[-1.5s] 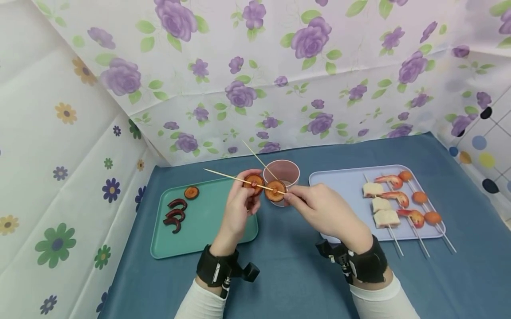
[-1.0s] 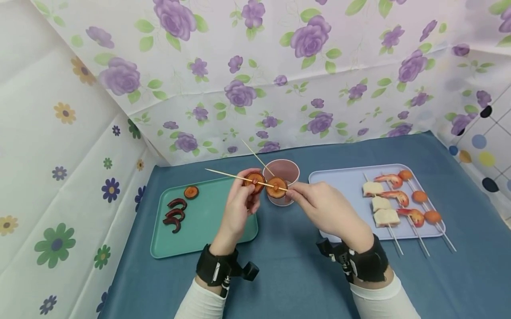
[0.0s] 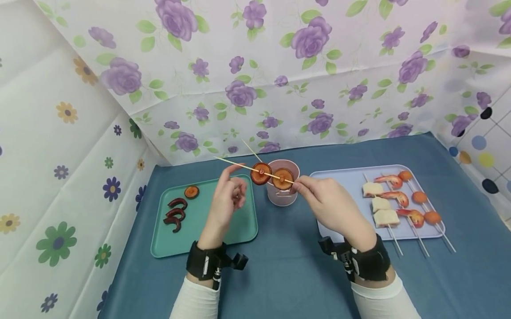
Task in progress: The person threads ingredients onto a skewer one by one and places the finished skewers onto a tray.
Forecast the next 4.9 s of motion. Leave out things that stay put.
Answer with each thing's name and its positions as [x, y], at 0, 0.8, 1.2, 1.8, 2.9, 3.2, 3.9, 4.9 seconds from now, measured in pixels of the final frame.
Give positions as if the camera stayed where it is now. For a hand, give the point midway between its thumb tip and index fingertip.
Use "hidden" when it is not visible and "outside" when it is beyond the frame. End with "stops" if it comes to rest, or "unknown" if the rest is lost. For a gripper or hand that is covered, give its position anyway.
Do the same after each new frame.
brown mushroom cap: [192, 191] [193, 191] [194, 191] [195, 190] [217, 173] [212, 173] [208, 173] [224, 173]
left hand: [238, 172] [190, 186] [192, 186] [195, 187] [214, 165] [210, 166] [204, 165] [220, 168]

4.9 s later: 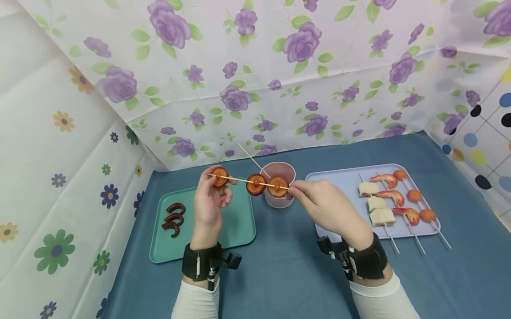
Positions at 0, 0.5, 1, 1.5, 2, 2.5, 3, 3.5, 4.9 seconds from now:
wooden skewer: [260, 183] [261, 183] [263, 183] [273, 182] [308, 180] [355, 186] [361, 205] [361, 208] [351, 208]
brown mushroom cap: [278, 187] [278, 185] [281, 185] [291, 185] [329, 186] [369, 200] [368, 218] [365, 219] hidden
brown mushroom cap: [256, 184] [258, 184] [259, 182] [269, 182] [306, 179] [353, 184] [359, 201] [357, 203] [355, 205]
brown mushroom cap: [220, 176] [233, 177] [234, 178] [245, 178] [281, 170] [337, 167] [351, 185] [349, 188] [348, 189]
left hand: [216, 171] [231, 172] [233, 172] [237, 170] [243, 173] [243, 174] [245, 174] [246, 174] [240, 173]
right hand: [285, 193] [286, 193] [288, 192] [296, 192] [334, 196] [368, 210] [364, 227] [360, 228] [339, 194]

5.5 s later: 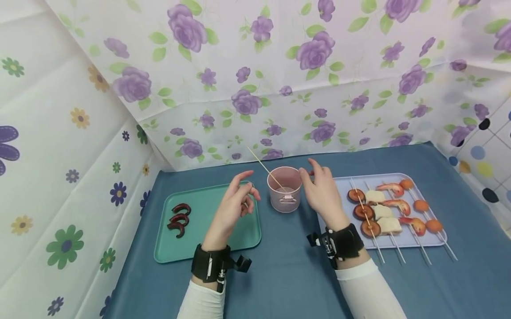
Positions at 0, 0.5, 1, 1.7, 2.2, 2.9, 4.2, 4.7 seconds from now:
wooden skewer: [267, 170] [267, 170] [267, 170] [267, 180] [259, 178] [243, 175] [264, 169] [262, 169]
left hand: [249, 175] [252, 177] [255, 163] [256, 169] [245, 169] [218, 170] [234, 160] [188, 203]
right hand: [301, 164] [296, 173] [296, 173] [295, 174] [295, 174] [284, 173] [281, 184] [278, 185]

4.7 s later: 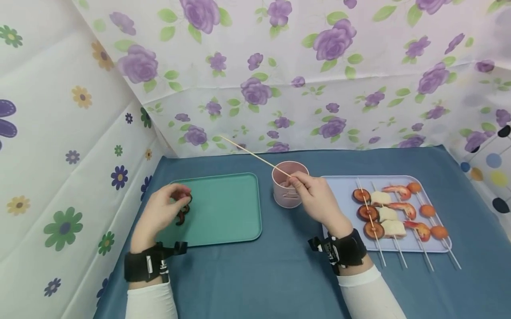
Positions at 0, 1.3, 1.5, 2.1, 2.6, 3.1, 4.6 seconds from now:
wooden skewer: [268, 163] [275, 159] [273, 159] [275, 158] [260, 177] stops
dark red curved tentacle: hidden [176, 213] [181, 203] [213, 162] [209, 159] [214, 160] [220, 160]
left hand: [190, 193] [178, 213] [184, 201] [217, 170] [205, 163] [206, 167] [212, 169]
right hand: [284, 181] [290, 178] [289, 179] [292, 178] [288, 189] [287, 189] [285, 192]

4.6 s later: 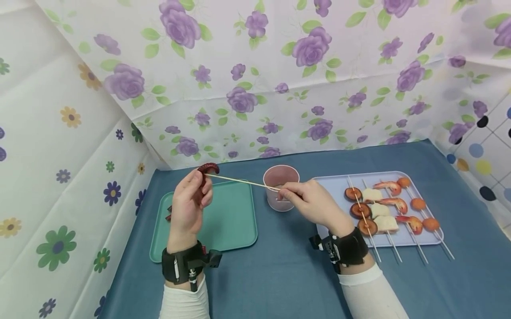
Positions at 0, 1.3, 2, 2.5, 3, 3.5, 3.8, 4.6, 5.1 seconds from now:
dark red curved tentacle: [208, 167] [270, 184] [270, 180] [270, 180] [271, 179] stops
left hand: [201, 177] [265, 190] [265, 197] [266, 196] [251, 183] [175, 198] [172, 210] [175, 214] [173, 216]

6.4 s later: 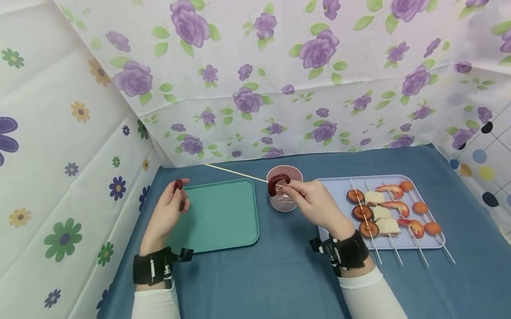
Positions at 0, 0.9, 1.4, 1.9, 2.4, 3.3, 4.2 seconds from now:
wooden skewer: [253, 177] [247, 192] [244, 193] stops
dark red curved tentacle: [275, 179] [271, 189] [270, 189] [266, 190] stops
dark red curved tentacle: [178, 184] [197, 182] [201, 185] [217, 185] [234, 189] [237, 189] [244, 187]
left hand: [184, 183] [201, 190] [204, 191] [222, 196] [238, 202] [242, 201] [245, 200]
right hand: [280, 192] [274, 199] [274, 201] [272, 202] stops

